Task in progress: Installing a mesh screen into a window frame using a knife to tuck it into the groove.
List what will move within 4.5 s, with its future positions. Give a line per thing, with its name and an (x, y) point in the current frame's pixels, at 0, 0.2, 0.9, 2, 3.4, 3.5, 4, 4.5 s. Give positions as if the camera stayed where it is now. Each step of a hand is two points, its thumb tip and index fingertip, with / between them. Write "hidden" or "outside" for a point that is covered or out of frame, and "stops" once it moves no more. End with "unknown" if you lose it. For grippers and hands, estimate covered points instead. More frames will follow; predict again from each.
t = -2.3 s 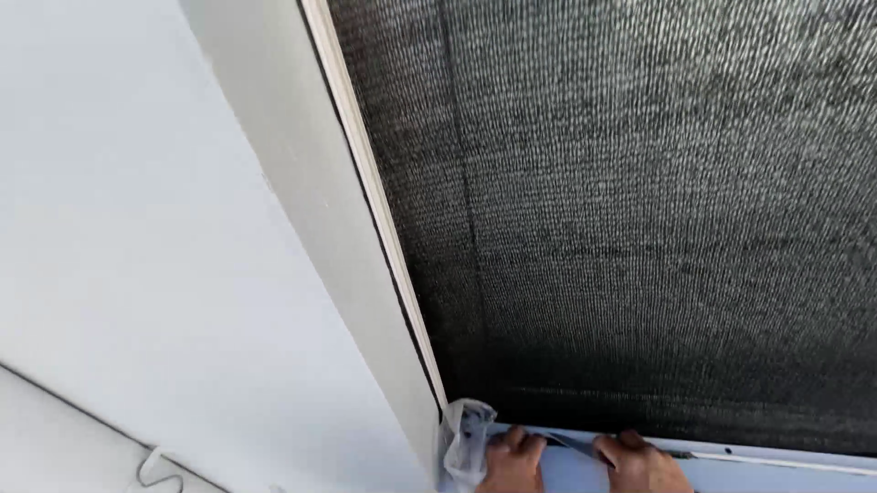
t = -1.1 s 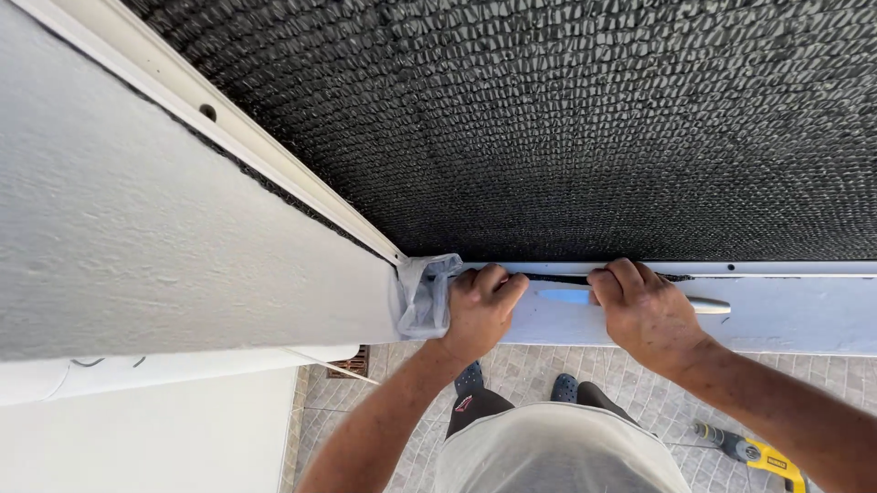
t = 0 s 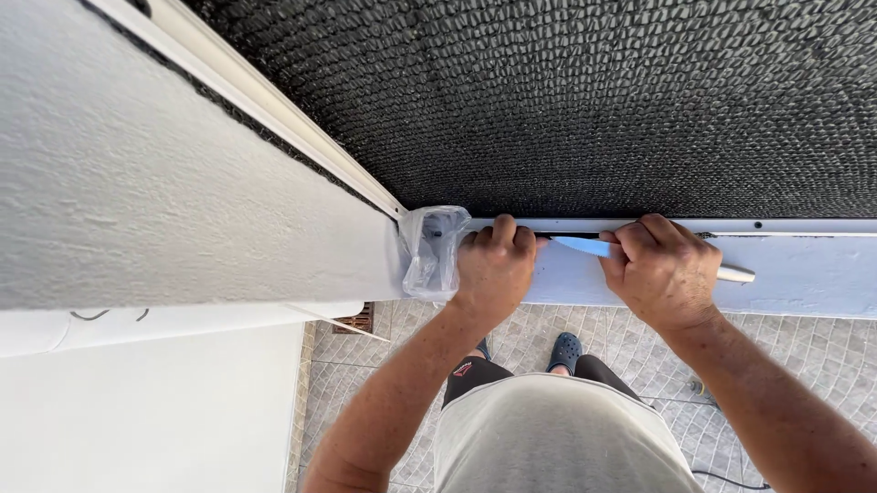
serrated knife with silver handle: (650, 257) (649, 257) (661, 255) (668, 248) (712, 268) (713, 268) (709, 270) (704, 272)
left hand: (539, 234)/(516, 246) (538, 235)/(518, 251) (527, 243)/(543, 245) (584, 282)/(583, 238) (583, 280)/(587, 234) (582, 281)/(587, 234) (586, 284)/(586, 236) (578, 286)/(559, 237)
right hand: (616, 233)/(629, 252) (622, 228)/(632, 256) (643, 240)/(630, 238) (614, 236)/(640, 238) (646, 256)/(653, 249) stops

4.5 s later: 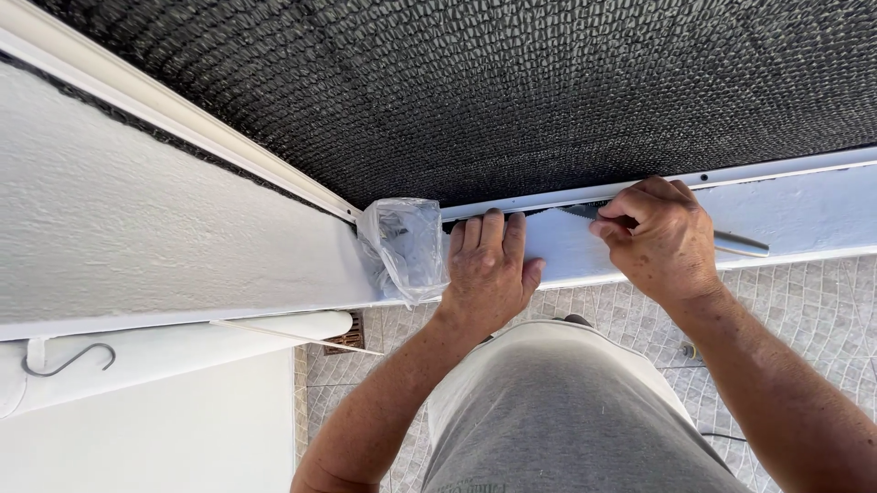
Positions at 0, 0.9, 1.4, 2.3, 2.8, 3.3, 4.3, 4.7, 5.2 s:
serrated knife with silver handle: (660, 229) (635, 232) (636, 229) (618, 228) (630, 231) (588, 229) (589, 226) (588, 227) (576, 235)
left hand: (543, 261)/(516, 215) (545, 256)/(515, 212) (533, 260)/(499, 218) (508, 263)/(479, 228) (498, 253)/(470, 227) (482, 247)/(468, 225) (456, 224)/(445, 227) (455, 230)/(454, 230) (466, 237)/(455, 228)
right hand: (600, 221)/(609, 216) (573, 226)/(586, 217) (574, 224)/(588, 219) (561, 223)/(568, 215) (569, 226)/(578, 220) (535, 226)/(539, 222) (536, 230)/(543, 221) (536, 230)/(543, 221) (524, 237)/(528, 229)

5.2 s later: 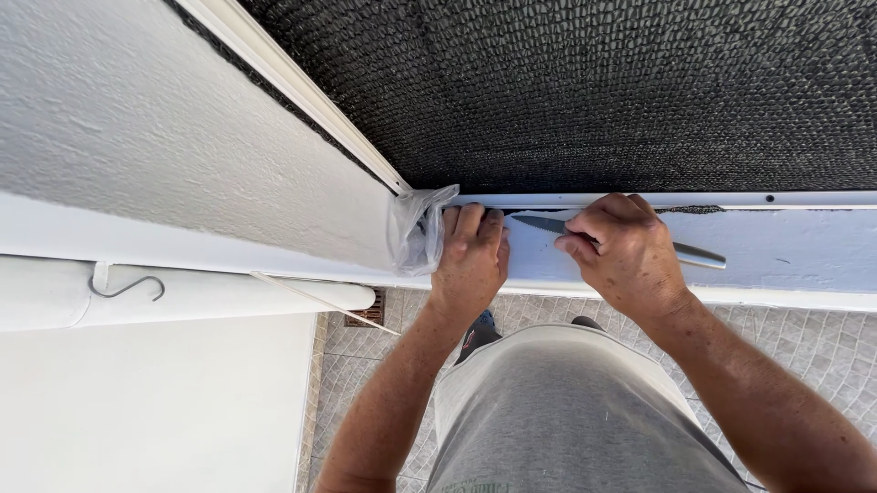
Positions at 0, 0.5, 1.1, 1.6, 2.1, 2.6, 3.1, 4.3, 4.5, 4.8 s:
serrated knife with silver handle: (618, 240) (614, 236) (615, 244) (602, 238) (595, 240) (596, 238) (592, 240) (587, 241) (584, 238) (578, 234)
left hand: (505, 226)/(496, 216) (504, 235)/(493, 214) (504, 239)/(487, 214) (502, 240)/(487, 213) (501, 240)/(483, 214) (501, 239)/(482, 217) (497, 235)/(477, 214) stops
right hand: (563, 235)/(569, 227) (557, 226)/(565, 220) (563, 233)/(571, 226) (549, 228)/(557, 220) (543, 231)/(552, 226) (542, 227)/(550, 220) (540, 231)/(549, 224) (537, 231)/(543, 224) (534, 230)/(541, 223) (527, 225)/(536, 217)

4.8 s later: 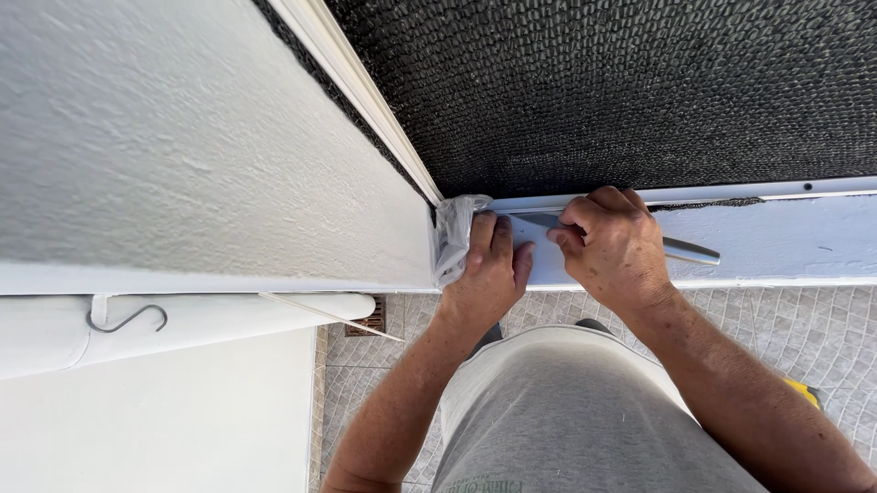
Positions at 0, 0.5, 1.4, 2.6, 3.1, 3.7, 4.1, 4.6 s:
serrated knife with silver handle: (614, 236) (629, 243) (692, 241) (766, 246) (794, 240) (792, 231) (790, 240) (795, 231)
left hand: (531, 246)/(502, 224) (530, 245)/(502, 225) (590, 246)/(573, 216) (639, 237)/(635, 214) (648, 217)/(658, 205) (643, 225)/(671, 220) (661, 223)/(676, 229) (659, 226)/(674, 221)
right hand: (557, 229)/(568, 220) (574, 238)/(584, 233) (624, 230)/(639, 228) (695, 239)/(716, 234) (721, 231)/(743, 223) (741, 213)/(732, 189) (737, 220)/(738, 223) (748, 216)/(745, 210)

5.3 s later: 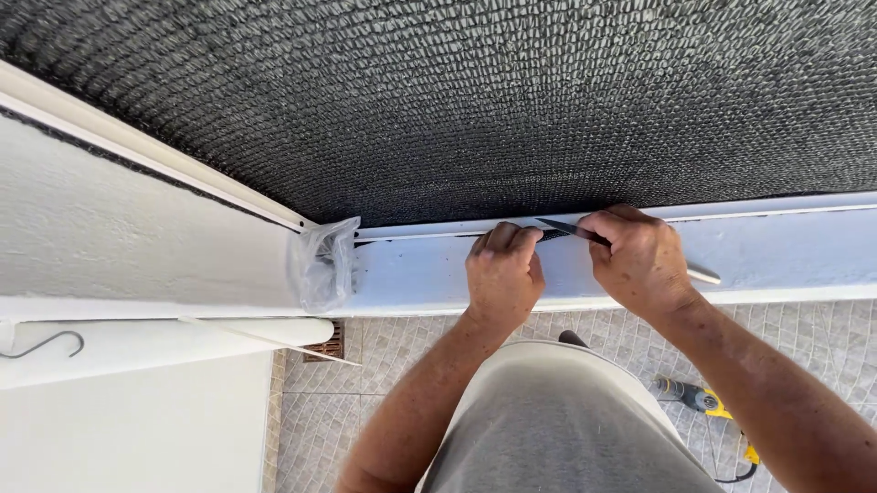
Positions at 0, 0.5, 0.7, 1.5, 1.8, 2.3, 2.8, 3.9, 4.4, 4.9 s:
serrated knife with silver handle: (629, 249) (625, 249) (624, 253) (739, 248) stops
left hand: (527, 247)/(538, 237) (529, 246)/(536, 240) (532, 244)/(533, 243) (523, 245)/(526, 249) (522, 243)/(527, 248) (532, 239)/(529, 240) (519, 240)/(523, 237) (513, 240)/(515, 246) (512, 256)/(519, 243) (506, 246)/(515, 227)
right hand: (592, 236)/(583, 232) (590, 242)/(584, 235) (589, 243)/(590, 231) (679, 252)/(677, 237) (656, 245)/(667, 235) (572, 228)/(571, 238) (568, 231)/(569, 238) (575, 232)/(573, 237) stops

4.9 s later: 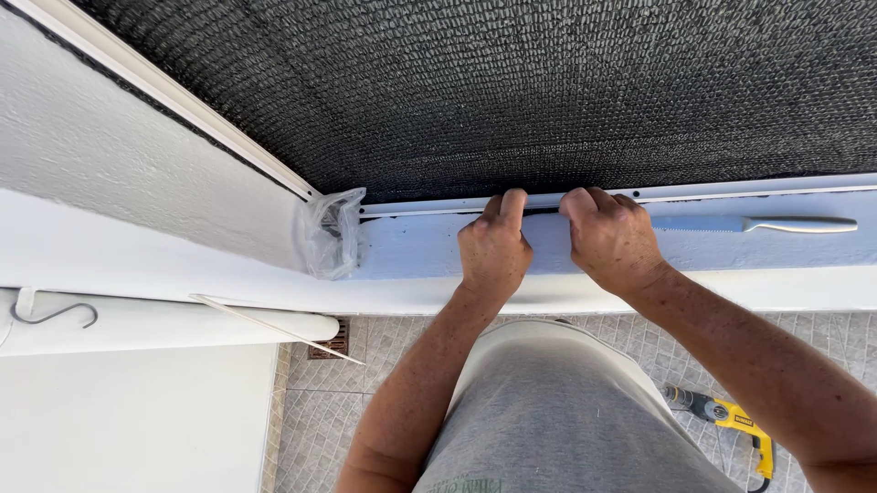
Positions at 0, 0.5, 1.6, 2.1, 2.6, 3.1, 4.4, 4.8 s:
left hand: (510, 226)/(519, 206) (516, 226)/(523, 219) (521, 234)/(521, 227) (507, 229)/(510, 229) (511, 223)/(514, 228) (522, 222)/(521, 221) (539, 237)/(515, 215) (541, 241)/(512, 215)
right hand: (581, 210)/(576, 215) (579, 211)/(565, 211) (569, 227)/(566, 230) (582, 216)/(576, 224) (568, 215)/(564, 221) (569, 226)/(570, 226) (562, 238)/(560, 212) (560, 239)/(559, 211)

